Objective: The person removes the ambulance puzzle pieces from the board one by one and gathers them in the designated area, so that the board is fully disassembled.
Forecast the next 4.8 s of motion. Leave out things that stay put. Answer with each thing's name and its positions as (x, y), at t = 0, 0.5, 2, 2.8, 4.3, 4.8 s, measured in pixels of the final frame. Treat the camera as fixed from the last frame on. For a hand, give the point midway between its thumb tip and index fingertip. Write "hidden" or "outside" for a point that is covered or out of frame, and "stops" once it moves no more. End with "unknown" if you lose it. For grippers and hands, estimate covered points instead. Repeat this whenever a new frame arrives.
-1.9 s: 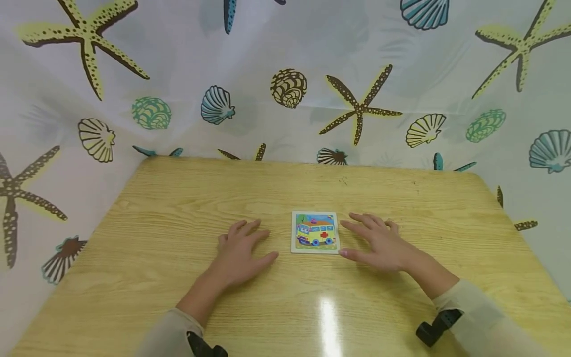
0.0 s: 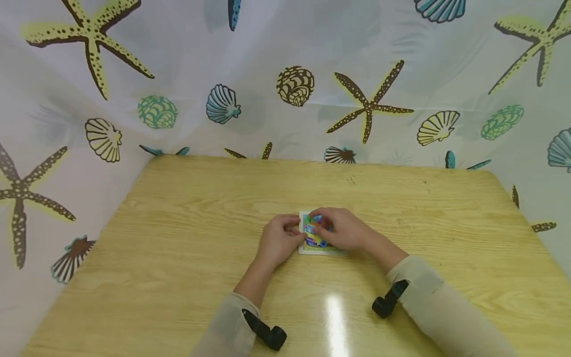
green and blue corner puzzle piece: (310, 218) (310, 218) (310, 219) (310, 220) (319, 216) (333, 212)
right hand: (293, 218) (291, 217) (287, 217) (287, 219) (297, 212) (313, 209)

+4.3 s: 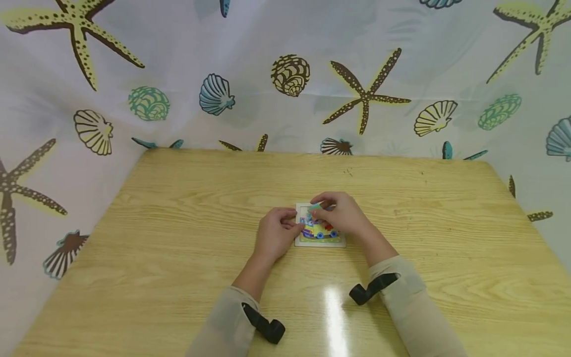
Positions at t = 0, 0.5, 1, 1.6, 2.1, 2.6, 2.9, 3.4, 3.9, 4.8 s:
green and blue corner puzzle piece: (315, 208) (330, 205) (348, 204) (351, 209) stops
right hand: (294, 205) (309, 202) (326, 201) (328, 206) (329, 206) (325, 201) (313, 202) (295, 211) (293, 211) (297, 206)

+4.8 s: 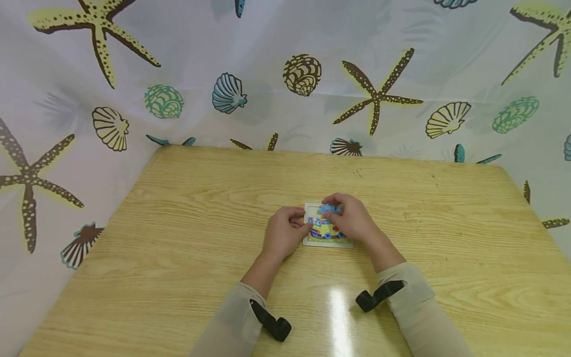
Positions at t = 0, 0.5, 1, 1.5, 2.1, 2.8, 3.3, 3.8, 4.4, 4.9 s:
blue and red edge puzzle piece: (328, 210) (327, 211) (330, 208) (340, 207) (352, 204) (371, 208) (380, 209) (381, 210) stops
right hand: (305, 205) (307, 205) (311, 201) (321, 199) (333, 198) (348, 200) (356, 202) (358, 204) (354, 201) (346, 199)

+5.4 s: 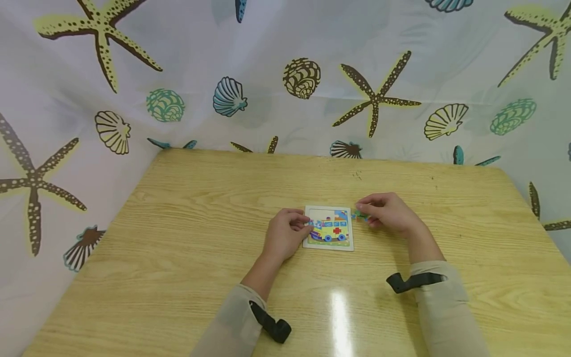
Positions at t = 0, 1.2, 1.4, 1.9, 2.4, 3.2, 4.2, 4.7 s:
blue and orange corner puzzle piece: (341, 214) (342, 215) (342, 216) (345, 215) (346, 212) (353, 213) (376, 207) (390, 208)
right hand: (336, 203) (317, 216) (317, 217) (317, 217) (319, 211) (331, 205) (354, 201) (365, 201)

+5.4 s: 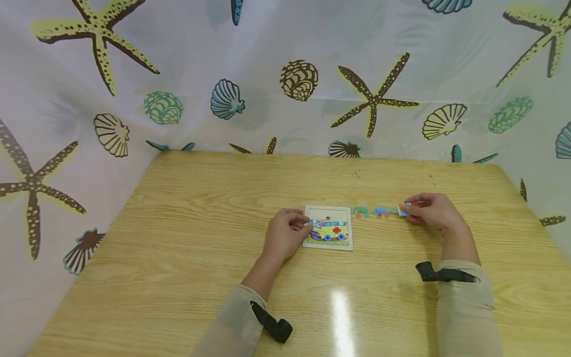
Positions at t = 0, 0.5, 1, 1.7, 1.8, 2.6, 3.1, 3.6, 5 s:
right hand: (376, 202) (379, 208) (376, 203) (364, 201) (362, 201) (353, 203) (347, 204) (339, 205) (315, 211)

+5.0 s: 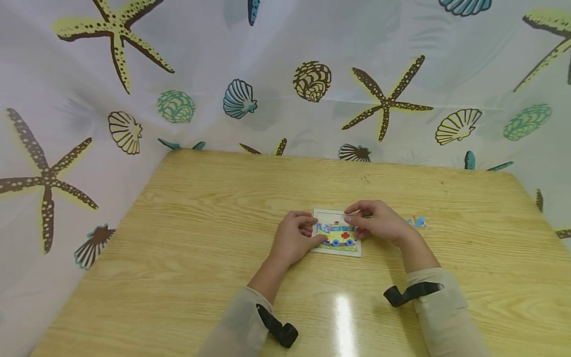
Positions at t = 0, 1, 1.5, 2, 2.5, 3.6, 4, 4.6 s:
yellow and blue windshield puzzle piece: (323, 229) (323, 228) (323, 229) (325, 228) (329, 225) (364, 220) (372, 225) (370, 231)
right hand: (324, 213) (308, 221) (308, 221) (309, 220) (314, 215) (344, 212) (352, 217) (350, 223)

